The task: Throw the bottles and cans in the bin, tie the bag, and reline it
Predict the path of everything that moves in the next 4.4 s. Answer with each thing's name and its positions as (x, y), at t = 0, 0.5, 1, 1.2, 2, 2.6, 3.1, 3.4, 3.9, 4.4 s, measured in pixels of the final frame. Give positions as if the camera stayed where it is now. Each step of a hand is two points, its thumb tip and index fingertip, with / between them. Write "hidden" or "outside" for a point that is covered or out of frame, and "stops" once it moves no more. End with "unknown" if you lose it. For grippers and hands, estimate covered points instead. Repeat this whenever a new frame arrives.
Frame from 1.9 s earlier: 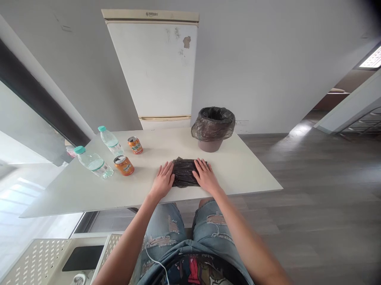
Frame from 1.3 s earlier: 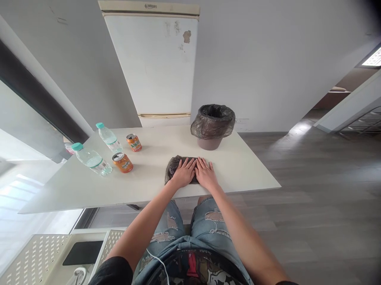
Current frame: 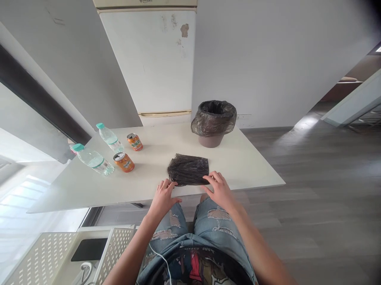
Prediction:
folded black trash bag: (189, 170) (188, 178) (193, 172) (194, 169) stops
left hand: (179, 198)/(178, 185) (173, 198)/(180, 192) (177, 167)/(179, 166) (180, 160)/(182, 159) (194, 173)/(198, 163) (197, 172)/(202, 163) (200, 174)/(204, 164) (193, 165)/(197, 158) (190, 169)/(192, 158) (190, 169)/(191, 158)
right hand: (202, 185)/(202, 178) (210, 195)/(200, 191) (210, 173)/(208, 172) (210, 169)/(210, 168) (198, 173)/(197, 164) (197, 175)/(200, 164) (197, 176)/(202, 163) (195, 177)/(202, 164) (194, 176)/(202, 163) (194, 177)/(196, 162)

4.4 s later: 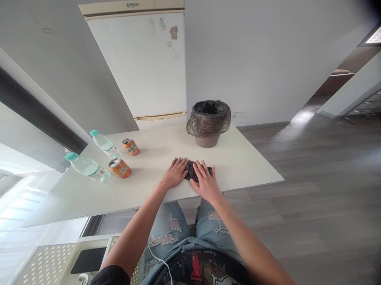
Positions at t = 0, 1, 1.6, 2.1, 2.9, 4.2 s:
folded black trash bag: (191, 169) (196, 171) (200, 163) (189, 174) (187, 171) hidden
left hand: (187, 171)/(189, 160) (181, 166)/(186, 159) (178, 165)/(182, 158) (177, 184)/(184, 170) (179, 178)/(184, 176) (166, 165)/(167, 166)
right hand: (192, 179)/(193, 164) (207, 171)/(211, 168) (214, 161)/(220, 158) (190, 190)/(183, 187) (194, 181)/(192, 174) unknown

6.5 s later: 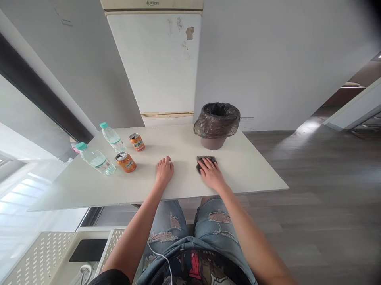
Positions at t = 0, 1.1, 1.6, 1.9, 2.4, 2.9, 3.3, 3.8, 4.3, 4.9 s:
folded black trash bag: (206, 164) (248, 169) stops
small mauve plastic bin: (215, 133) (215, 133) (215, 133) (215, 133) (215, 133) (214, 133) (198, 138) (176, 147) stops
translucent black bin liner: (217, 120) (217, 120) (217, 120) (217, 120) (217, 120) (216, 121) (200, 125) (175, 134) stops
left hand: (169, 164)/(171, 162) (170, 164)/(171, 162) (171, 165)/(171, 164) (171, 164)/(172, 164) (171, 162)/(172, 164) (171, 163)/(171, 164) (170, 162)/(170, 164) (162, 160)/(163, 163) (160, 164)/(161, 168) (94, 146)/(86, 142)
right hand: (201, 169)/(199, 162) (232, 167)/(230, 164) (214, 172)/(213, 175) (214, 172)/(213, 175) (215, 164)/(215, 158) (222, 123)/(227, 119) (204, 128)/(208, 127) (182, 140)/(185, 129) (193, 169)/(192, 171) (193, 169)/(192, 172)

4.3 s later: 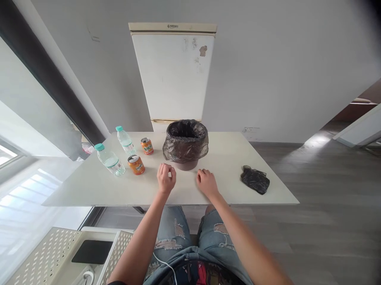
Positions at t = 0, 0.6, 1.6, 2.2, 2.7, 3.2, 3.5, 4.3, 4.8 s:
clear bottle with teal cap: (110, 161) (112, 162) (194, 132) (193, 138) stops
clear bottle with teal cap: (126, 142) (126, 142) (126, 142) (126, 142) (129, 142) (140, 85) (184, 118) (183, 137) (183, 137)
left hand: (170, 167)/(171, 172) (110, 146)/(104, 142) (197, 129)/(197, 126) (144, 109)/(145, 106) (126, 131)/(122, 126) (124, 74)/(114, 51) (180, 105)/(180, 95) (142, 136)/(134, 131) (141, 155)/(132, 152)

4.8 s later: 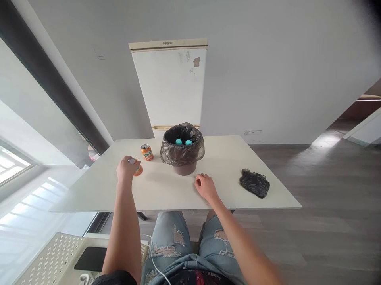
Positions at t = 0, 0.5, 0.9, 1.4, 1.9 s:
orange soda can: (136, 167) (179, 123) hidden hidden hidden
left hand: (140, 161)/(132, 159) (179, 123)/(174, 113) (176, 125)/(172, 119) (151, 149)/(143, 143) unknown

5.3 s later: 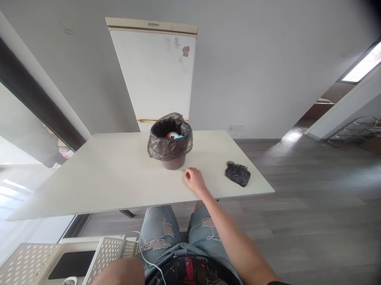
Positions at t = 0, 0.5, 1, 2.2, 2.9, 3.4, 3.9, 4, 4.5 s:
translucent black bin liner: (170, 139) (170, 139) (170, 139) (171, 139) (171, 128) (172, 129) (172, 133) stops
right hand: (187, 175)/(187, 178) (187, 175)/(186, 178) (187, 175)/(187, 178) (199, 139)/(197, 147) (210, 126)/(213, 129) (213, 126)/(220, 124) (215, 132)/(225, 126) (217, 137)/(226, 131) (199, 140)/(198, 131)

